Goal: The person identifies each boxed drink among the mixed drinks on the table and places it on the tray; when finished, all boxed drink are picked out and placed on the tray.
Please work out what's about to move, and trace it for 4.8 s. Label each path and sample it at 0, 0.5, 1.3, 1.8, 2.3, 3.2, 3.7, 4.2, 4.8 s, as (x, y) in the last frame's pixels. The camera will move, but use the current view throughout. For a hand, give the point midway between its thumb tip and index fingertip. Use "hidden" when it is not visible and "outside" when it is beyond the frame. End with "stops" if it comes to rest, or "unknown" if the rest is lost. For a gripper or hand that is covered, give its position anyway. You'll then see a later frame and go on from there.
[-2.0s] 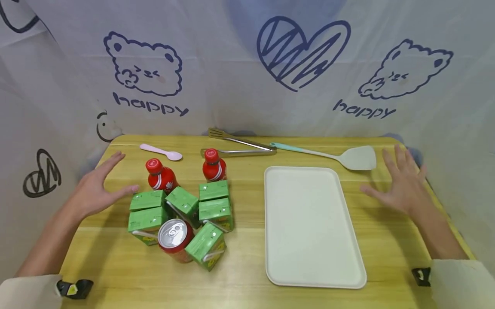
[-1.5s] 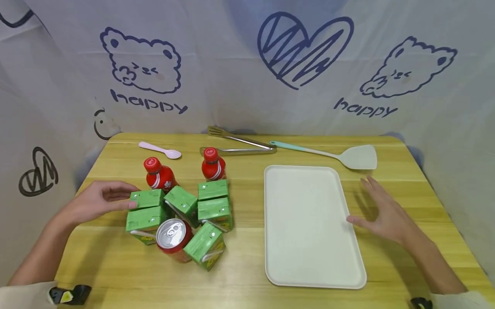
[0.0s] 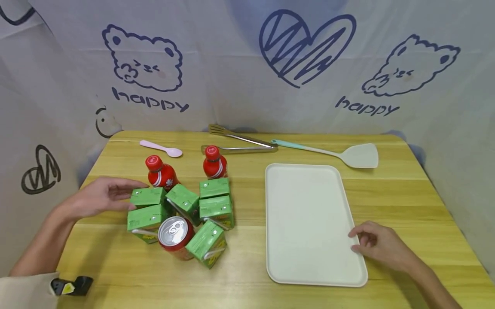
green drink carton: (148, 199) (148, 199) (141, 190) (137, 183) (158, 176) (230, 161) (271, 161) (306, 162) (319, 162)
left hand: (147, 195) (148, 196) (138, 183) (134, 174) (154, 166) (225, 150) (265, 149) (300, 152) (314, 154)

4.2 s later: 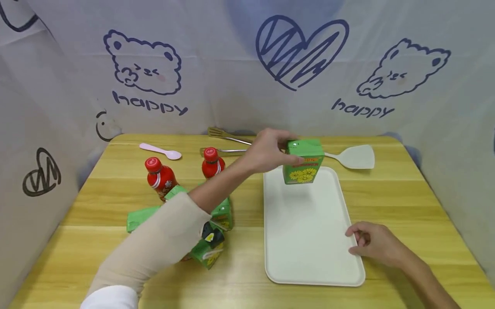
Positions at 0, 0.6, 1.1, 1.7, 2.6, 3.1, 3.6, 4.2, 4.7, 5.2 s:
green drink carton: (302, 162) (315, 162) (321, 167) stops
green drink carton: (142, 219) (142, 219) (142, 219) (142, 219) (142, 219) (142, 219) (142, 219) (142, 219) (152, 218) (151, 217)
left hand: (297, 153) (311, 155) (316, 158) (320, 160) (326, 155) (306, 152) (218, 169) (160, 201) (159, 213) (158, 213)

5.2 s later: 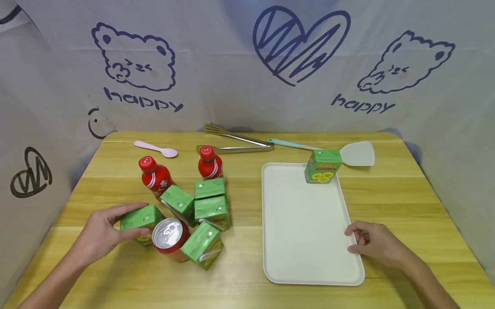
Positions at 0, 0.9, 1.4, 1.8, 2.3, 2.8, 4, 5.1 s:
green drink carton: (142, 224) (136, 217) (131, 207) (128, 197) (155, 189) (190, 174) (283, 166) (323, 187)
left hand: (154, 214) (146, 205) (136, 197) (133, 186) (159, 176) (192, 163) (288, 157) (326, 178)

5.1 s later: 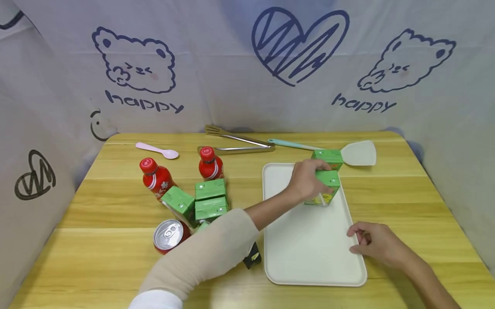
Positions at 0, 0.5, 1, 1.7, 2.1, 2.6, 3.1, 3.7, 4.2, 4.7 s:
green drink carton: (323, 188) (331, 185) (333, 184) (328, 185) stops
left hand: (326, 178) (333, 176) (335, 175) (341, 173) (330, 172) (274, 179) (210, 181) (182, 200) (184, 201) (186, 203)

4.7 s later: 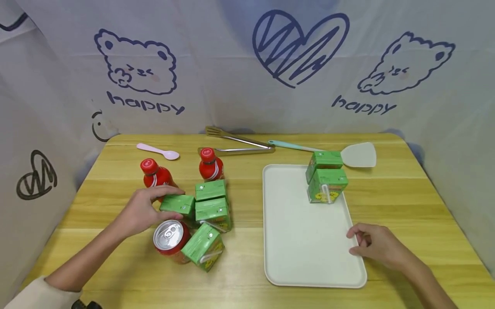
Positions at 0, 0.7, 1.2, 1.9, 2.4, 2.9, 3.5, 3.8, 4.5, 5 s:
green drink carton: (179, 209) (177, 206) (174, 200) (162, 190) (167, 179) (213, 181) (268, 185) (291, 191) (331, 201) (341, 208)
left hand: (186, 203) (184, 199) (179, 192) (168, 179) (175, 166) (221, 168) (276, 172) (297, 179) (332, 192) (342, 201)

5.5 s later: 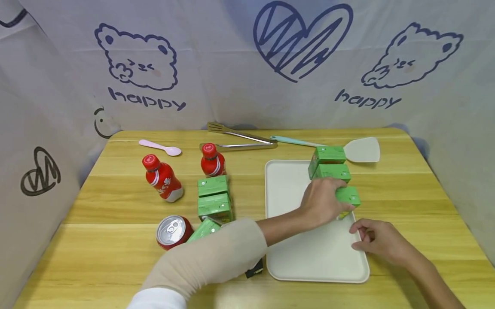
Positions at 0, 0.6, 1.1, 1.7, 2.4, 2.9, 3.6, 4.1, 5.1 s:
green drink carton: (204, 228) (204, 228) (204, 228) (204, 228) (207, 240) (210, 241) (214, 239) (218, 240) (224, 227)
left hand: (343, 194) (351, 196) (330, 197) (229, 206) (212, 232) (214, 232) (222, 233) (226, 234) (233, 217)

